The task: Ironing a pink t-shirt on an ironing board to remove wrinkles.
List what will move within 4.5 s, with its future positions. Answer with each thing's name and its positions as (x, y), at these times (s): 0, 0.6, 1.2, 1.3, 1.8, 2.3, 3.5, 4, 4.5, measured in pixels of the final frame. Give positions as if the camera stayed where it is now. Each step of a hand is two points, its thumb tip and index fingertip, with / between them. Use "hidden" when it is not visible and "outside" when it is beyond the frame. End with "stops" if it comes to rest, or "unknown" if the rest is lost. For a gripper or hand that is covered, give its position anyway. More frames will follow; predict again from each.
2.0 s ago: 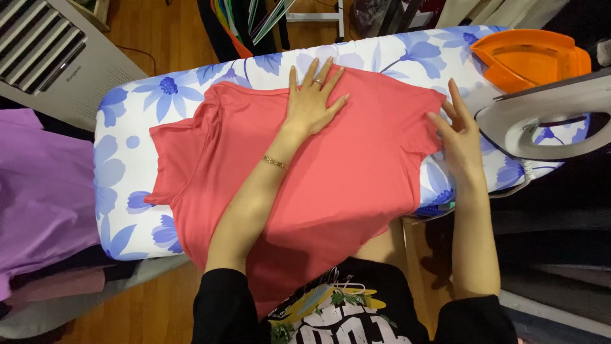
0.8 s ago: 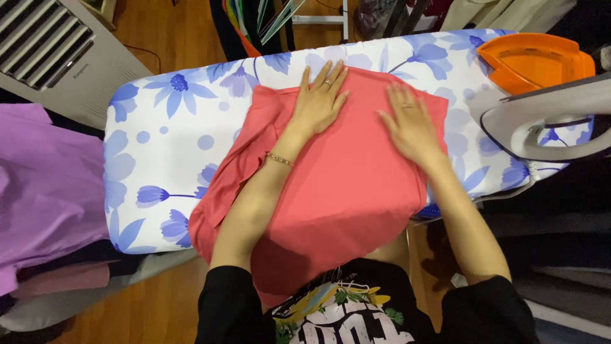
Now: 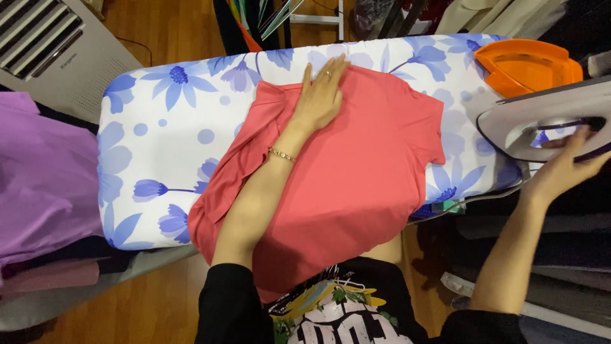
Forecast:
pink t-shirt: (329, 180) (324, 179) (325, 179) (325, 178) (324, 175) (324, 169) stops
white and purple iron: (546, 121) (407, 159) (382, 110) (385, 106) (394, 100) (411, 93) (445, 111) (462, 160) (438, 119)
left hand: (336, 89)/(347, 60) (318, 85)/(309, 83) (314, 75)/(304, 79) stops
right hand: (586, 126)/outside (401, 134)/(416, 122) (353, 90)/(390, 78) (359, 76)/(390, 70) (367, 67)/(403, 66) (390, 74)/(420, 59) (423, 82)/(464, 85) (456, 134)/(494, 137) (424, 84)/(461, 88)

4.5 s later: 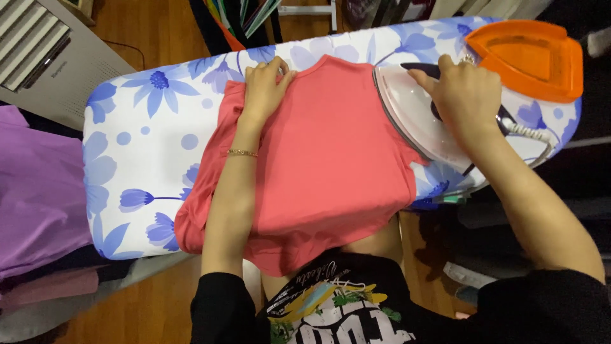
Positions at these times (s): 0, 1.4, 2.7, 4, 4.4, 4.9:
white and purple iron: (428, 110) (445, 88) (398, 96) (431, 115) (434, 134) (400, 86)
right hand: (413, 73)/(451, 75) (432, 54)/(476, 46) (376, 58)/(418, 57) (416, 68)/(454, 83) (413, 98)/(457, 104) (378, 53)/(418, 51)

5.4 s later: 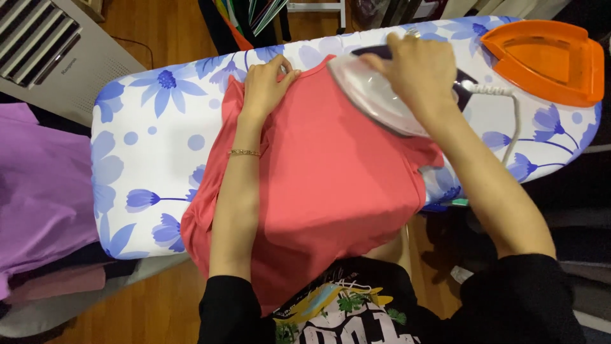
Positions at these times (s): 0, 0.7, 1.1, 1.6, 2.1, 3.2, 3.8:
white and purple iron: (391, 88) (392, 136) (390, 126) (395, 148) (391, 85) (399, 89) (390, 131)
right hand: (362, 59)/(401, 53) (364, 143)/(388, 123) (360, 123)/(397, 105) (372, 173)/(398, 144) (357, 66)/(400, 60) (369, 67)/(410, 60) (365, 142)/(389, 115)

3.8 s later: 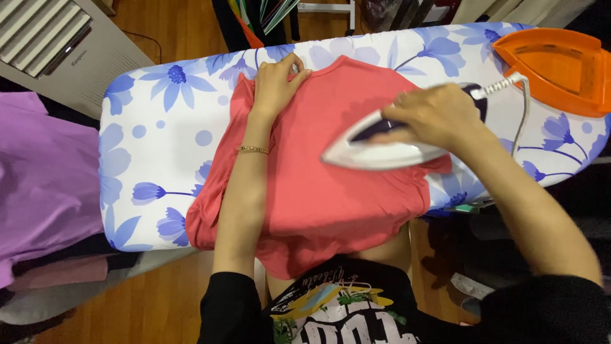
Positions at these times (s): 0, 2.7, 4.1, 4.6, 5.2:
pink t-shirt: (322, 174) (322, 167) (358, 341) (326, 181) (328, 162)
white and purple iron: (399, 134) (569, 131) stops
left hand: (310, 70)/(300, 73) (262, 95)/(227, 71) outside (186, 94)/(194, 111) (215, 54)/(225, 49)
right hand: (372, 144)/(398, 118) (464, 115)/(475, 106) (575, 252)/outside (446, 26)/(446, 27) (403, 24)/(411, 31)

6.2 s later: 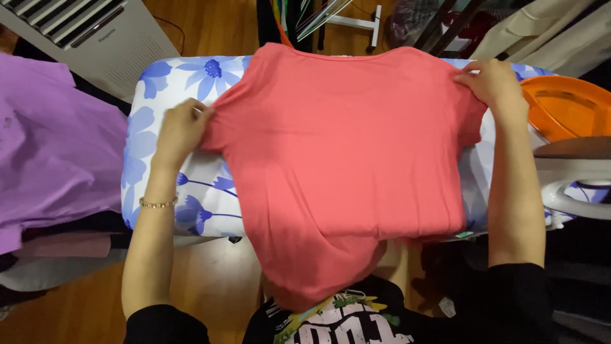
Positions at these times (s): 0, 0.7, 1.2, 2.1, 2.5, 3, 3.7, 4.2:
pink t-shirt: (348, 167) (346, 166) (349, 170) (351, 165) (346, 154) (345, 152) (351, 158) (346, 176)
white and purple iron: (575, 182) (575, 182) (575, 182) (575, 182) (575, 182) (575, 182) (594, 120) (367, 140)
left hand: (211, 108)/(209, 115) (253, 253)/(249, 257) (220, 246)/(227, 256) (324, 143)/(317, 121) (267, 95)/(260, 70) (248, 95)/(230, 90) (231, 88)/(217, 72) (227, 94)/(206, 72)
right hand: (454, 77)/(458, 77) (503, 245)/(486, 248) (470, 237)/(467, 234) (514, 256)/(529, 250) (530, 265)/(542, 260) outside outside (343, 134)/(382, 119)

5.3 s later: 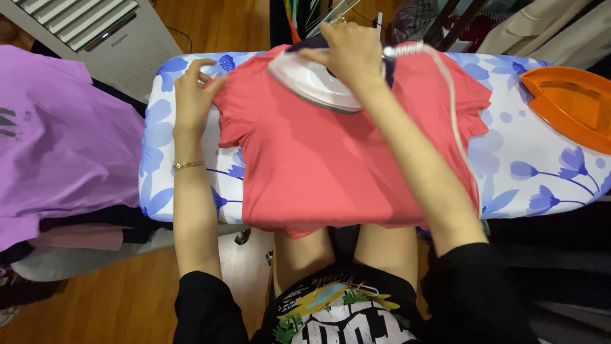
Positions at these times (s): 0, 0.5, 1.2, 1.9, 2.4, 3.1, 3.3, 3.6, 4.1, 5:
pink t-shirt: (348, 148) (347, 149) (347, 152) (353, 157) (348, 163) (346, 168) (349, 173) (345, 170) stops
white and purple iron: (327, 76) (303, 89) (278, 113) (320, 127) (329, 122) (401, 68) (386, 71) (375, 66) (392, 75) (431, 116)
left hand: (227, 77)/(217, 64) (217, 78)/(214, 75) (212, 78)/(210, 69) (208, 74)/(209, 67) (208, 78)/(208, 69) (210, 77)/(212, 71) (229, 73)/(220, 68) (225, 79)/(215, 80) (219, 76)/(216, 77) (220, 77)/(215, 78)
right hand: (297, 57)/(334, 44) (271, 72)/(302, 54) (247, 115)/(266, 84) (304, 136)/(321, 103) (312, 128)/(326, 98) (378, 40)/(416, 32) (362, 60)/(402, 44) (352, 43)/(384, 31) (367, 59)/(410, 50) (414, 93)/(460, 92)

